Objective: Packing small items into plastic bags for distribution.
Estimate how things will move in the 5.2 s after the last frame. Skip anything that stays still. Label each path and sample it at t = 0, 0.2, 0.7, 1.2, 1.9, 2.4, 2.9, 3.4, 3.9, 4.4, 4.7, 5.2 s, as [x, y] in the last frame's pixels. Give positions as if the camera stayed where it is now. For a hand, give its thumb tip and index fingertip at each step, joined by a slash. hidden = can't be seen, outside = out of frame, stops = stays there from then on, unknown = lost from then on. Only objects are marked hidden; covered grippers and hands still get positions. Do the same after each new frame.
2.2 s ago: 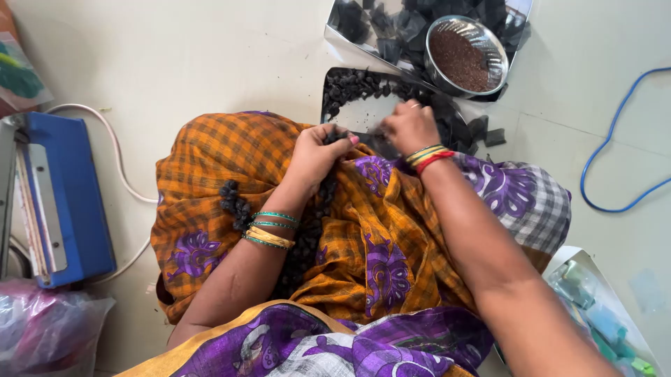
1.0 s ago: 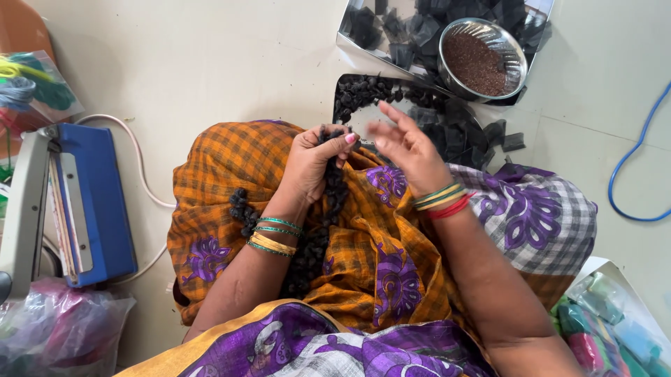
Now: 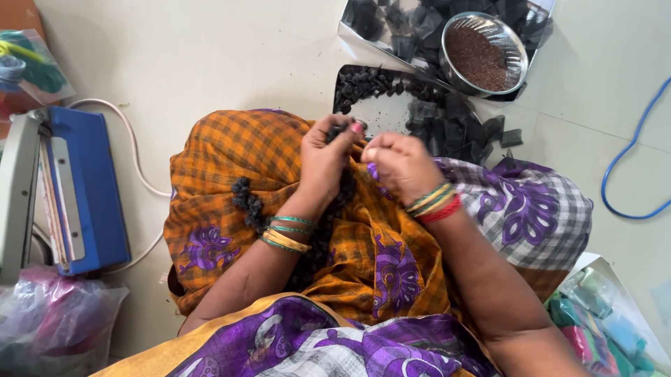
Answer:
left hand: [355, 127]/[354, 123] [363, 140]/[362, 137] [355, 133]/[348, 129] [350, 130]/[343, 127] [330, 120]/[330, 116] [349, 131]/[342, 128] [338, 124]/[335, 123] [356, 140]/[355, 139] [358, 134]/[354, 136] [349, 129]/[344, 129] [350, 128]/[346, 129] [358, 146]/[355, 142]
right hand: [376, 147]/[373, 150] [371, 137]/[367, 141] [438, 138]/[413, 121] [373, 166]/[367, 107] [423, 150]/[390, 135] [370, 167]/[365, 111] [382, 158]/[359, 136] [494, 142]/[481, 120] [408, 125]/[412, 116] [408, 117]/[407, 111] [411, 110]/[412, 106] [365, 146]/[366, 141]

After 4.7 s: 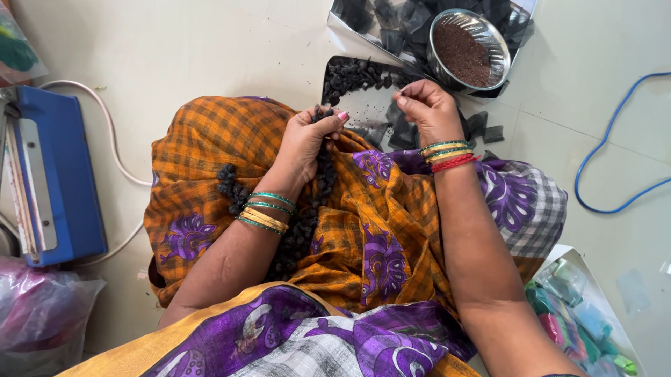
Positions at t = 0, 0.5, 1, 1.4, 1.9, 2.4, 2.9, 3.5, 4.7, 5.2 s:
left hand: [342, 116]/[338, 117] [350, 134]/[347, 131] [348, 126]/[345, 124] [361, 146]/[361, 143] [350, 119]/[349, 116] [353, 123]/[350, 118] [363, 138]/[361, 136] [348, 125]/[345, 122] [338, 118]/[333, 118] [333, 113]/[332, 103]
right hand: [403, 98]/[404, 95] [358, 134]/[359, 129] [392, 122]/[389, 124] [397, 122]/[393, 126] [360, 152]/[359, 153] [369, 137]/[364, 140] [390, 112]/[387, 116] [388, 136]/[393, 73] [405, 158]/[403, 107] [369, 150]/[346, 118]

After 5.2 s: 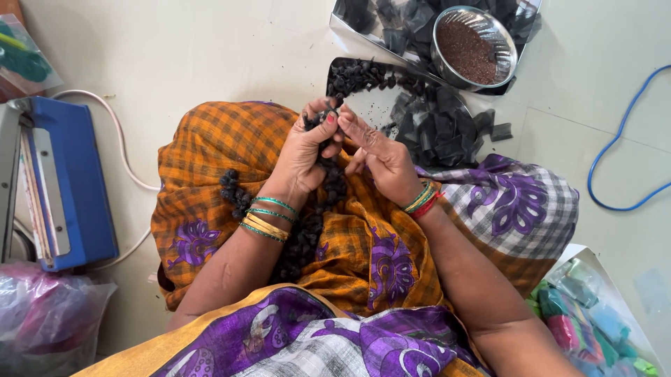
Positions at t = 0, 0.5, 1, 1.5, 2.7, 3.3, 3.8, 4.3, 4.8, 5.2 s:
left hand: [332, 114]/[331, 104] [333, 115]/[336, 111] [352, 121]/[349, 123] [340, 113]/[336, 113] [338, 113]/[335, 114] [339, 113]/[333, 116] [344, 114]/[340, 115] [348, 119]/[346, 122] [347, 128]/[346, 124] [345, 121]/[343, 119]
right hand: [369, 150]/[344, 119] [471, 118]/[474, 82] [407, 115]/[396, 116] [408, 103]/[411, 97] [391, 129]/[402, 118] [386, 124]/[402, 116] [376, 117]/[364, 96] [360, 120]/[358, 117] [361, 130]/[353, 114] [382, 128]/[377, 134]

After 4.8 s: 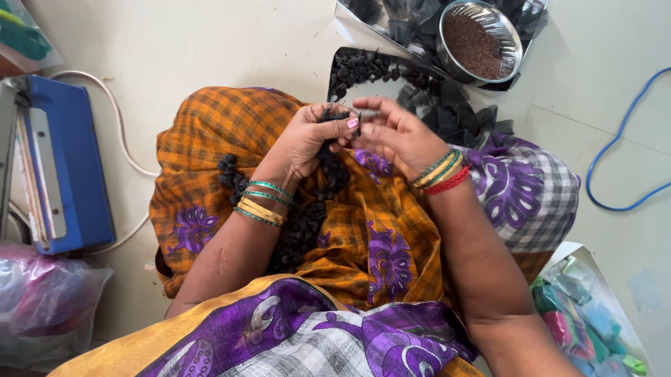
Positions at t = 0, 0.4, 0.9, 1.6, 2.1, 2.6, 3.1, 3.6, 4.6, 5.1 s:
left hand: [351, 122]/[350, 118] [350, 114]/[348, 112] [356, 115]/[353, 116] [362, 121]/[361, 117] [366, 137]/[367, 131] [351, 118]/[352, 112] [361, 130]/[359, 127] [357, 123]/[350, 123] [323, 109]/[324, 102] [354, 122]/[347, 119]
right hand: [366, 125]/[359, 107] [387, 122]/[383, 129] [402, 109]/[401, 109] [382, 112]/[378, 114] [395, 112]/[395, 115] [359, 144]/[353, 141] [428, 106]/[421, 102] [369, 153]/[366, 89] [435, 114]/[435, 72] [368, 152]/[377, 81]

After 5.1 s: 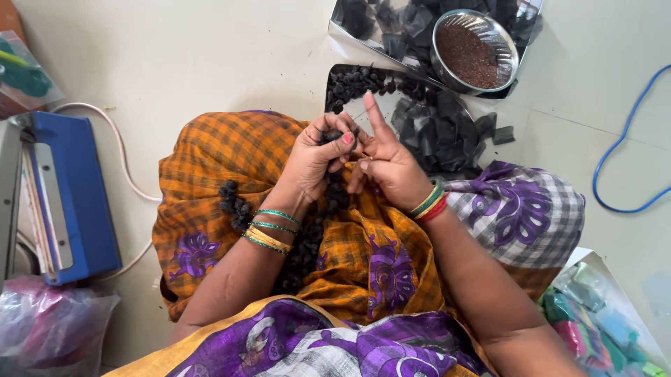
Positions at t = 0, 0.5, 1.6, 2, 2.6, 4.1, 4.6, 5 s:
left hand: [349, 135]/[343, 132] [336, 128]/[335, 123] [369, 136]/[367, 135] [369, 135]/[367, 134] [375, 140]/[373, 139] [350, 141]/[347, 135] [350, 126]/[348, 125] [357, 137]/[354, 134]
right hand: [364, 163]/[369, 95] [374, 161]/[348, 133] [441, 128]/[428, 125] [433, 130]/[418, 130] [433, 112]/[421, 97] [361, 141]/[358, 120] [385, 137]/[383, 141] [376, 115]/[374, 118]

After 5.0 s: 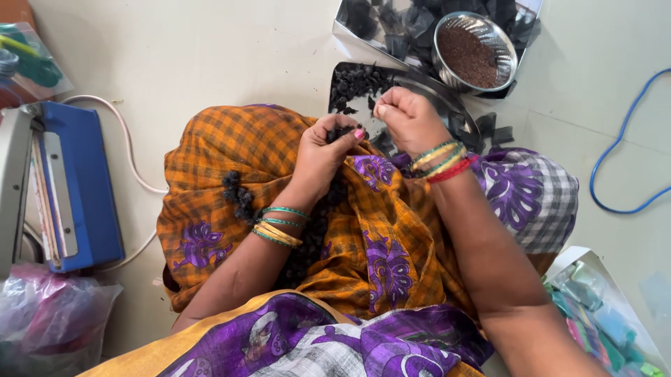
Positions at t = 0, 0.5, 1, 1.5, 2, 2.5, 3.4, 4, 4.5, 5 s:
garland of black fabric bundles: [317, 223] [317, 221] [313, 223] [315, 223] [316, 226] [313, 225] [310, 223] [310, 236] [308, 227] [310, 225]
left hand: [360, 133]/[357, 130] [360, 136]/[357, 132] [339, 126]/[334, 119] [342, 123]/[337, 120] [326, 117]/[328, 110] [339, 124]/[334, 124] [334, 118]/[337, 113] [359, 200]/[364, 189] [348, 132]/[347, 129] [354, 139]/[353, 137]
right hand: [380, 110]/[378, 114] [374, 124]/[373, 126] [410, 165]/[382, 162] [368, 166]/[353, 113] [433, 127]/[436, 72] [382, 149]/[384, 75] [480, 110]/[490, 99] [361, 125]/[362, 122] [396, 92]/[395, 89] [364, 141]/[366, 135]

